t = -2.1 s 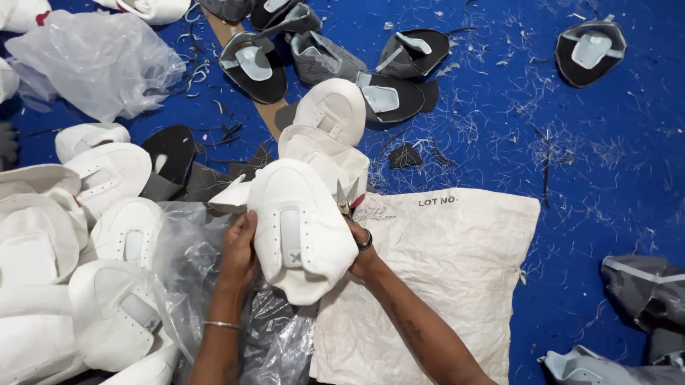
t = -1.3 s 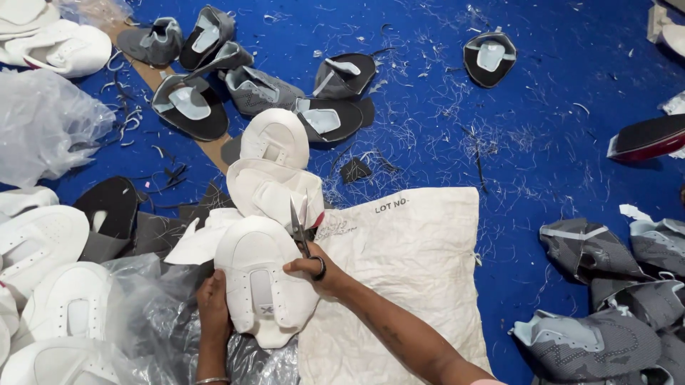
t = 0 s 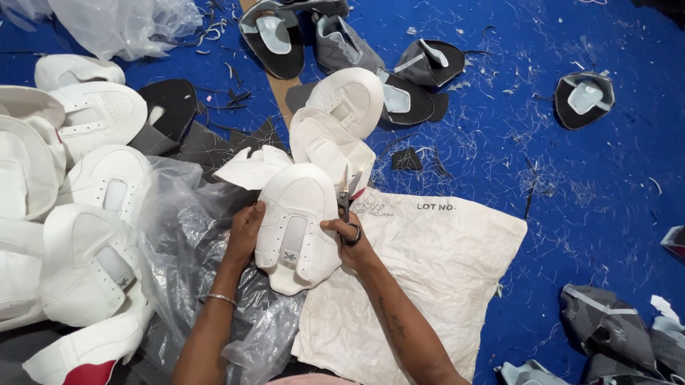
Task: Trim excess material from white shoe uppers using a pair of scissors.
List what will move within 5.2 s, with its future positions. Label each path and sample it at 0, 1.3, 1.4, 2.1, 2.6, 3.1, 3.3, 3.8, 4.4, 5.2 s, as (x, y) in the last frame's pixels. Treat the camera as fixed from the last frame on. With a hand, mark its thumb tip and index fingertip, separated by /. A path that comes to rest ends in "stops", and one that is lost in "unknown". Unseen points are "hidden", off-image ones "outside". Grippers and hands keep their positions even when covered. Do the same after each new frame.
white shoe upper with red heel tab: (298, 227) (317, 204) (319, 205) (320, 242) (328, 233) (337, 233) (335, 250) (339, 264) (340, 258) (335, 261)
black-handled metal scissors: (346, 205) (369, 205) (367, 204) (372, 225) (386, 250) (386, 246) (387, 269) (393, 322) (361, 325) (359, 317)
white shoe upper: (253, 168) (250, 157) (254, 150) (257, 166) stops
left hand: (261, 204)/(270, 220) (274, 184)/(285, 181) (279, 187)/(287, 176) (299, 202)/(312, 206) (279, 208)/(305, 192) (283, 209)/(286, 196) (307, 222)/(299, 206) (342, 275)/(338, 269) (342, 271)/(341, 267) (341, 260)/(348, 259)
right hand: (325, 227)/(319, 219) (353, 216)/(336, 194) (350, 221)/(338, 199) (349, 233)/(342, 216) (357, 251)/(359, 239) (359, 243)/(364, 230) (355, 275)/(362, 267) (394, 328)/(380, 326) (372, 338)/(351, 341) (376, 328)/(347, 327)

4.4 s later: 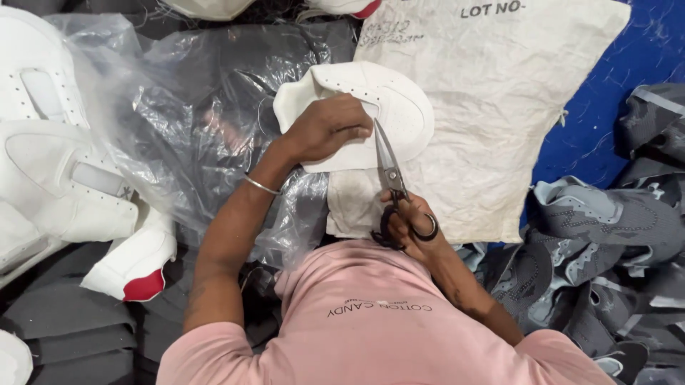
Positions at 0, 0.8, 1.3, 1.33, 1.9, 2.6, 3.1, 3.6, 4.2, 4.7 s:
white shoe upper with red heel tab: (362, 115) (355, 117) (354, 122) (354, 120) (351, 116) (348, 111) (349, 121) stops
black-handled metal scissors: (394, 184) (391, 176) (393, 170) (393, 169) (400, 175) (392, 168) (395, 170) (400, 172) (395, 166) (387, 183)
left hand: (368, 133)/(364, 126) (363, 114)/(371, 111) (373, 117)/(371, 111) (373, 117)/(371, 111) (364, 103)/(360, 99) (363, 101)/(362, 95) (367, 113)/(365, 106) (364, 109)/(362, 103) (363, 109)/(361, 102) (355, 109)/(352, 106)
right hand: (408, 199)/(384, 200) (413, 189)/(378, 186) (413, 184)/(380, 180) (412, 185)/(380, 180) (421, 187)/(385, 185) (411, 180)/(379, 180) (408, 184)/(377, 180) (414, 184)/(382, 180) (407, 181)/(381, 174) (408, 196)/(370, 192)

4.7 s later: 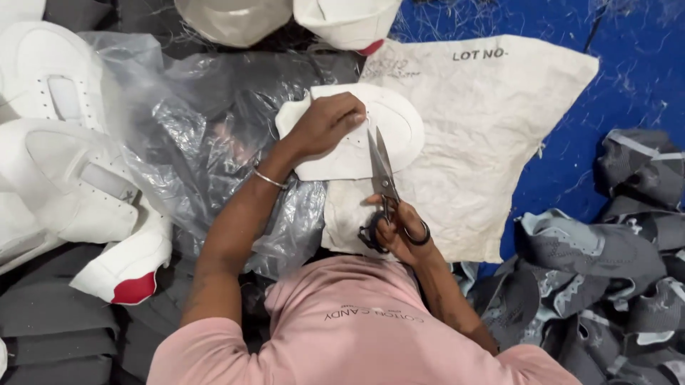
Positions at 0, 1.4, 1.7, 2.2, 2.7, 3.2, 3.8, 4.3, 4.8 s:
white shoe upper with red heel tab: (353, 132) (362, 134) (361, 137) (360, 139) (381, 106) (395, 85) (358, 158) (363, 161) (362, 163)
black-handled metal scissors: (386, 190) (388, 187) (392, 179) (419, 197) (466, 65) (458, 127) (413, 206) (414, 224) (417, 223)
left hand: (361, 119)/(359, 117) (371, 123)/(372, 118) (351, 105)/(354, 102) (345, 151)/(339, 132) (328, 95)/(357, 114) (313, 90)/(326, 56) (365, 140)/(367, 119) (367, 165)/(363, 167) (371, 168)/(366, 173)
right hand: (406, 203)/(370, 199) (404, 198)/(371, 196) (391, 195)/(376, 192) (419, 213)/(406, 207) (422, 115)/(441, 85) (417, 140)/(438, 127) (409, 220)/(400, 223) (432, 230)/(408, 244) (437, 230)/(414, 246)

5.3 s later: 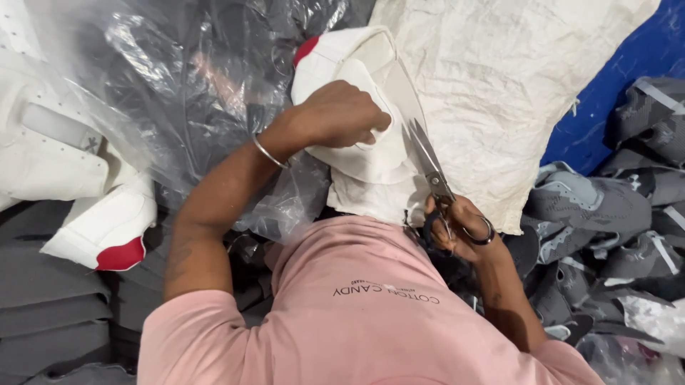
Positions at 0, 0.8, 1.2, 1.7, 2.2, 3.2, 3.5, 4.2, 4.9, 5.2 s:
white shoe upper with red heel tab: (356, 104) (353, 95) (353, 90) (344, 76) (349, 82) (353, 86) (347, 82) (359, 82) (356, 81) (354, 78)
black-handled metal scissors: (438, 186) (411, 191) (397, 183) (430, 188) (417, 190) (439, 126) (411, 141) (422, 142) (430, 111) (426, 110)
left hand: (373, 139)/(371, 129) (378, 116)/(362, 115) (380, 124)/(366, 123) (378, 99)/(390, 75) (384, 100)/(377, 96) (381, 79)/(379, 72) (369, 47)/(366, 52) (383, 61)/(377, 59) (372, 56)/(374, 41) (370, 53)/(372, 35)
right hand: (457, 204)/(427, 207) (440, 204)/(407, 219) (425, 187)/(391, 207) (441, 206)/(418, 213) (435, 207)/(409, 212) (435, 150)/(423, 144) (421, 151)/(398, 161) (428, 147)/(409, 163) (438, 107)/(428, 137) (420, 134)/(423, 139)

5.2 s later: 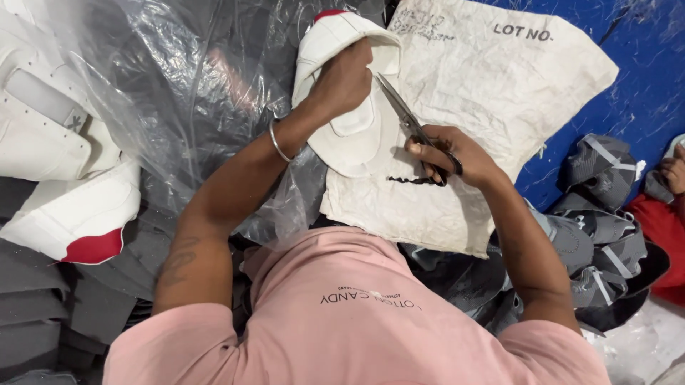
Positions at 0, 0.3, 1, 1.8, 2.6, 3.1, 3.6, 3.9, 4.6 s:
white shoe upper with red heel tab: (347, 92) (344, 91) (341, 88) (340, 87) (340, 86) (338, 78) (341, 85) (337, 82) (335, 87)
black-handled metal scissors: (414, 126) (413, 118) (400, 147) (389, 141) (387, 145) (385, 144) (383, 150) (380, 148) (399, 134)
left hand: (363, 71)/(367, 55) (362, 71)/(366, 59) (373, 84)/(367, 82) (372, 79)/(363, 76) (372, 72)/(360, 71) (347, 55)/(356, 29) (362, 75)/(358, 78) (362, 65)/(356, 68) (365, 73)/(357, 72)
right hand: (408, 147)/(408, 153) (423, 126)/(404, 142) (423, 150)/(391, 164) (405, 149)/(379, 155) (416, 147)/(378, 160) (405, 151)/(377, 160) (398, 152)/(373, 162) (393, 153)/(369, 163) (401, 143)/(383, 152)

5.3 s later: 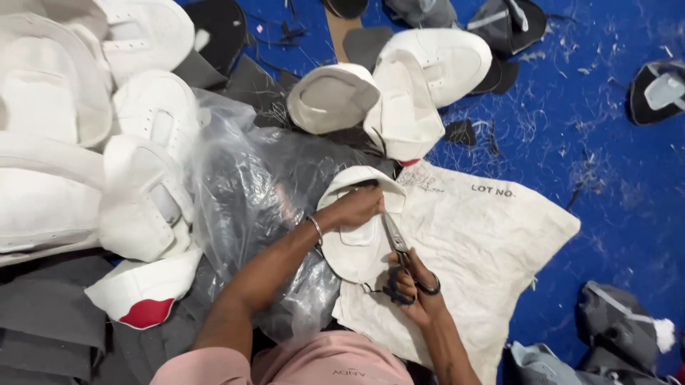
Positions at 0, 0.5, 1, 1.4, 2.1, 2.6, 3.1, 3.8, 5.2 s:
white shoe upper with red heel tab: (359, 222) (354, 221) (358, 218) (339, 133) (354, 113) (379, 169) (390, 175) (400, 172) (404, 151)
black-handled metal scissors: (400, 250) (429, 185) (412, 172) (395, 202) (439, 184) (438, 184) (439, 185) (446, 185) (466, 179)
left hand: (383, 208)/(379, 204) (384, 199)/(377, 193) (326, 197)/(321, 178) (286, 145)/(273, 116) (301, 148)/(296, 127) (353, 191)/(352, 166) (401, 200)/(401, 196) (405, 199)/(404, 198) (335, 181)/(318, 150)
right hand: (418, 255)/(392, 263) (414, 194)/(408, 190) (393, 190)/(393, 178) (378, 208)/(398, 189) (413, 204)/(410, 186) (436, 182)/(422, 173) (432, 186)/(417, 174) (435, 184)/(424, 169) (454, 198)/(441, 176)

